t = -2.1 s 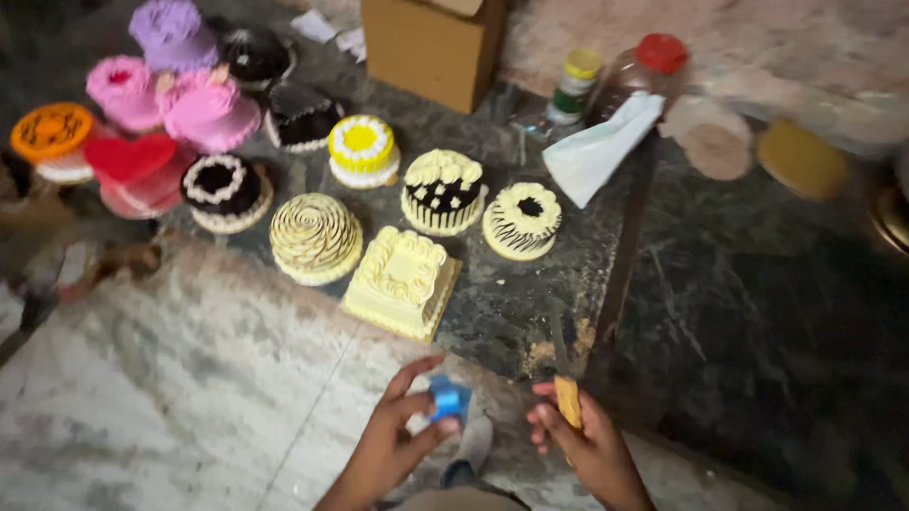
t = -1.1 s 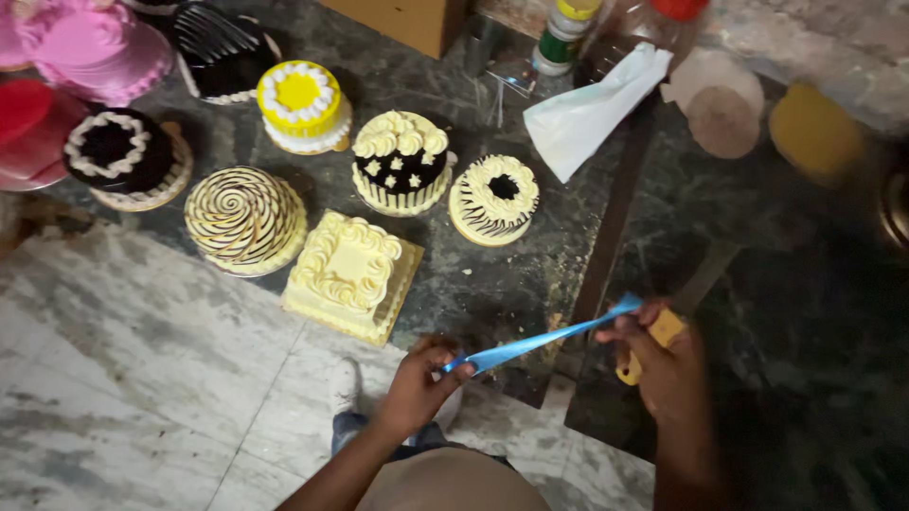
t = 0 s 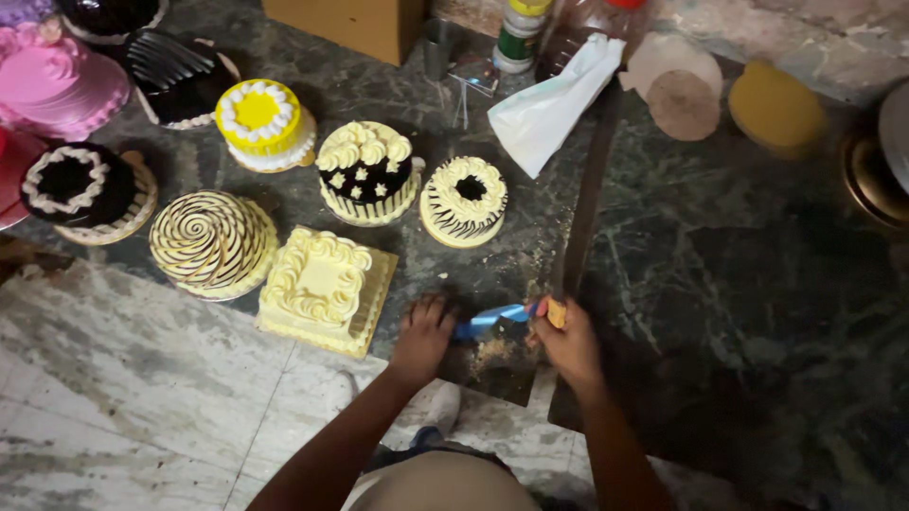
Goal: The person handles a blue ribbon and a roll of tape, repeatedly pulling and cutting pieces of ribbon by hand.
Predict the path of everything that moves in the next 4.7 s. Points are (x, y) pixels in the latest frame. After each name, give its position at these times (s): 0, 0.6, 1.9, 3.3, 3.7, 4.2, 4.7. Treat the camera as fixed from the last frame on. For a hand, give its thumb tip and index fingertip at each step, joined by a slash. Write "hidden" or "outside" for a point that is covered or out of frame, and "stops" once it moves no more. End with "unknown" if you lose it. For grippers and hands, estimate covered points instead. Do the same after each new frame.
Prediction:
knife with yellow handle: (554, 307) (547, 307) (473, 348) (475, 368) (486, 354) (543, 334) (517, 318)
left hand: (442, 340)/(455, 305) (478, 324)/(488, 302) (437, 375)/(439, 353) (456, 373)/(474, 320) (463, 355)/(460, 343) (463, 328)/(460, 328) (456, 310)/(461, 303)
right hand: (536, 317)/(541, 312) (529, 314)/(533, 310) (475, 324)/(468, 347) (469, 348)/(470, 371) (478, 332)/(475, 356) (542, 312)/(525, 327) (493, 313)/(501, 313)

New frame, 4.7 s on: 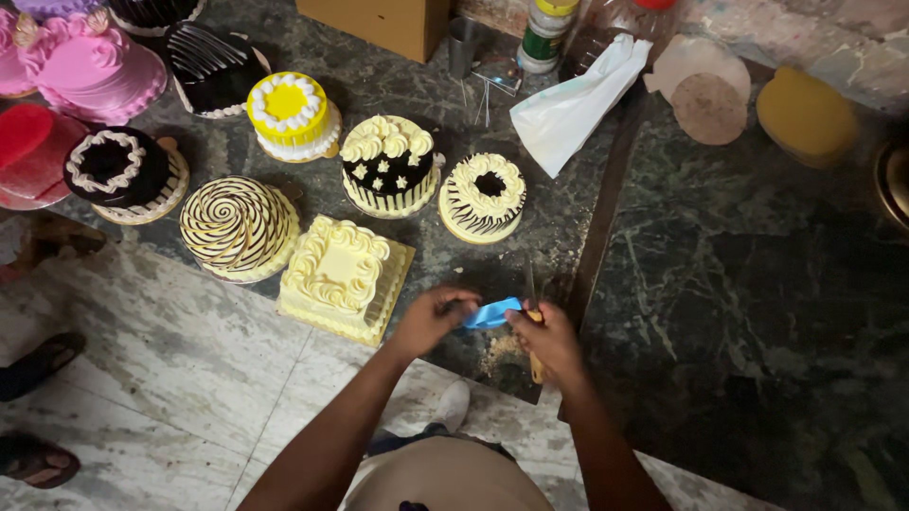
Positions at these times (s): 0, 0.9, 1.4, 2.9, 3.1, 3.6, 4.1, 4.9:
knife with yellow handle: (534, 319) (528, 386) (516, 388) (512, 373) (512, 372) (543, 346) (551, 312) (493, 359)
curled blue ribbon piece: (493, 312) (538, 286) stops
bunch of blue ribbon strips: hidden hidden hidden hidden hidden hidden (535, 293) (546, 311)
left hand: (473, 308)/(478, 301) (536, 291)/(532, 275) (454, 344)/(458, 347) (471, 343)/(463, 348) (480, 352)/(474, 355) (468, 353)/(459, 354) (461, 335)/(465, 333) (445, 361)/(433, 346)
right hand: (510, 313)/(518, 313) (519, 365)/(519, 362) (502, 376)/(498, 376) (509, 343)/(502, 387) (510, 338)/(499, 380) (514, 337)/(514, 344) (545, 288)/(552, 295) (494, 321)/(477, 353)

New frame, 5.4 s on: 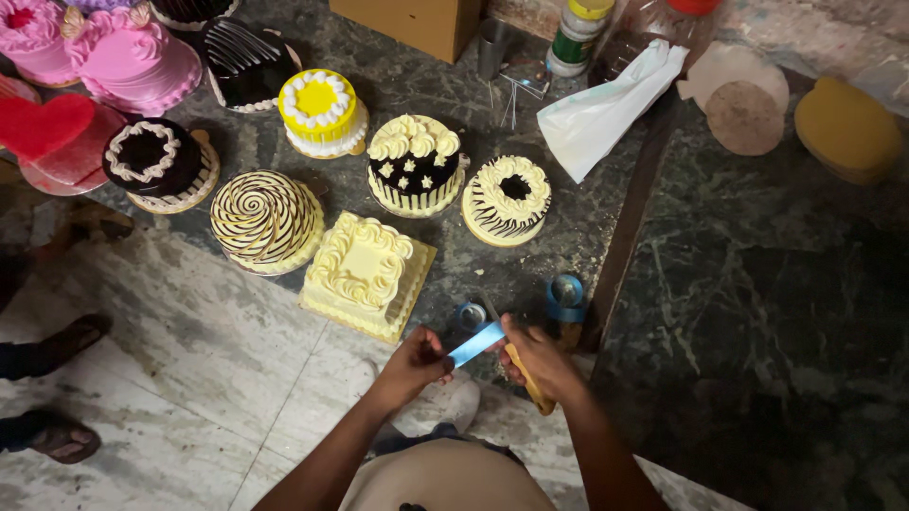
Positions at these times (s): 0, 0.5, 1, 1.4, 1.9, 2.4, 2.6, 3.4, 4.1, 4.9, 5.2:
knife with yellow handle: (513, 352) (507, 357) (524, 353) (529, 356) (528, 351) (584, 342) (528, 330) (508, 339) (548, 335) (518, 361) (516, 346)
left hand: (448, 365)/(437, 351) (485, 348)/(491, 321) (488, 330)/(483, 329) (494, 336)/(489, 341) (493, 340)/(493, 337) (486, 335)/(478, 329) (492, 337)/(478, 326) (474, 330)/(481, 301) (465, 324)/(474, 308) (473, 320)/(480, 313) (476, 325)/(481, 309)
right hand: (507, 319)/(495, 350) (499, 329)/(505, 364) (514, 324)/(505, 358) (520, 325)/(510, 360) (519, 321)/(510, 355) (561, 309)/(556, 330) (499, 327)/(506, 325) (483, 341)/(492, 335) (536, 294)/(548, 298) (505, 312)/(488, 350) (501, 305)/(492, 344)

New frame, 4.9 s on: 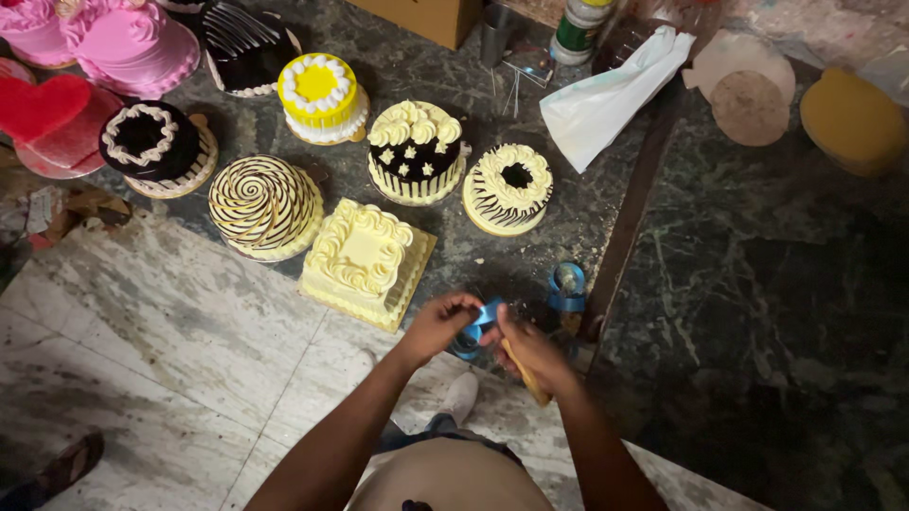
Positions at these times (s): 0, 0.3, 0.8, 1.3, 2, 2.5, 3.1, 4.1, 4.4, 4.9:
knife with yellow handle: (516, 358) (514, 342) (516, 342) (567, 337) (565, 321) (586, 304) (522, 359) (523, 345) (554, 331) (576, 309)
left hand: (471, 316)/(478, 309) (474, 321)/(479, 305) (485, 331)/(483, 329) (480, 320)/(476, 318) (484, 304)/(481, 310) (480, 311)/(480, 311) (478, 305)/(481, 309) (489, 320)/(490, 321) (484, 318)/(484, 317) (485, 320)/(487, 290)
right hand: (504, 309)/(486, 346) (500, 301)/(490, 340) (503, 308)/(492, 347) (532, 316)/(530, 315) (537, 300)/(542, 293) (563, 285)/(571, 278) (508, 303)/(491, 342) (512, 306)/(503, 351) (520, 313)/(517, 309) (551, 307)/(566, 305)

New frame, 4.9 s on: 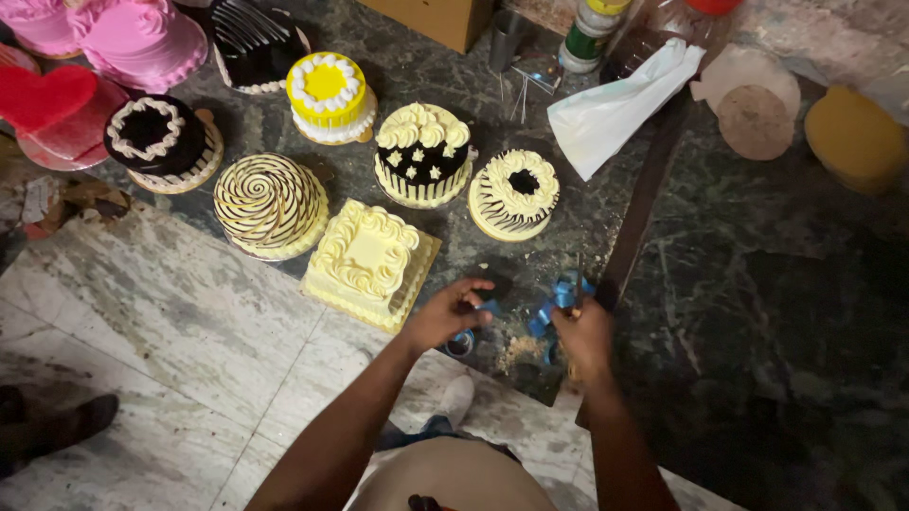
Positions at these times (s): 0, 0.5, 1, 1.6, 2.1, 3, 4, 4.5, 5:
knife with yellow handle: (578, 309) (567, 313) (566, 332) (518, 357) (507, 344) (522, 342) (536, 321) hidden hidden
blue ribbon roll: (459, 342) (459, 342) (459, 342) (459, 342) (459, 342) (459, 342) (459, 342) (539, 361) (603, 376)
left hand: (488, 319)/(491, 289) (490, 316)/(491, 303) (485, 305)/(485, 305) (491, 317)/(493, 319) (490, 323)/(502, 313) (498, 328)/(506, 329) (475, 305)/(486, 285) (452, 319)/(453, 311) (599, 386)/(634, 333)
right hand: (553, 307)/(568, 305) (543, 297)/(546, 300) (544, 324)/(549, 339) (505, 302)/(493, 332) (499, 305)/(496, 351) (509, 304)/(505, 348) (516, 298)/(521, 292) (646, 302)/(642, 288) (617, 339)/(625, 310)

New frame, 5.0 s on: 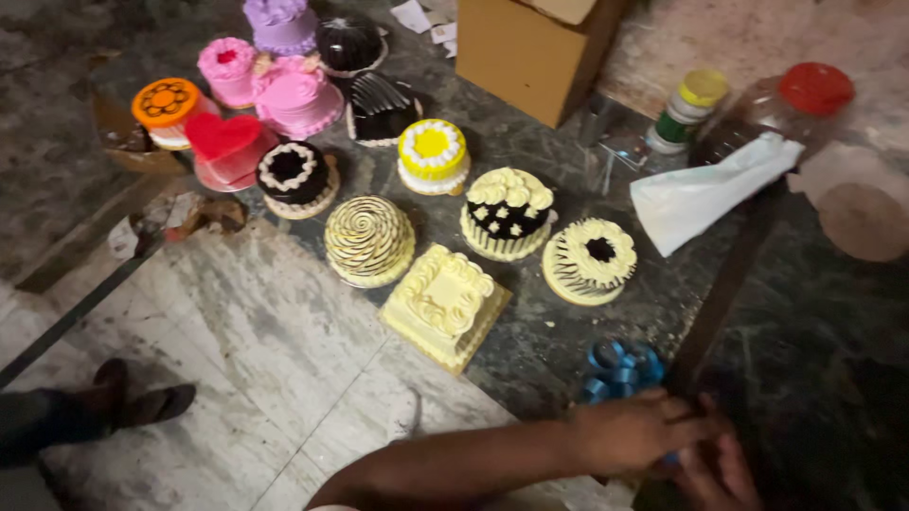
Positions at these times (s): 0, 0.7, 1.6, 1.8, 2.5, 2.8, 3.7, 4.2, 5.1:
blue ribbon roll: (670, 457) (855, 438) stops
bunch of blue ribbon strips: (621, 375) (621, 375) (716, 335) (731, 404) (674, 433) (637, 394) (701, 503) (643, 399) (631, 408)
left hand: (666, 473)/(711, 420) (504, 438)/(499, 412) (528, 392)/(529, 387) (589, 401)/(599, 394) (616, 376)/(620, 375) (619, 387)/(631, 385) (619, 375)/(614, 349) (620, 396)/(601, 381) (617, 431)/(648, 392)
right hand: (693, 428)/(706, 399) (786, 407)/(806, 379) (703, 369)/(706, 364) (736, 444)/(735, 434) (683, 445)/(682, 429) (641, 408)/(637, 399) (717, 510)/(719, 508) (651, 415)/(660, 412) (654, 409)/(647, 399)

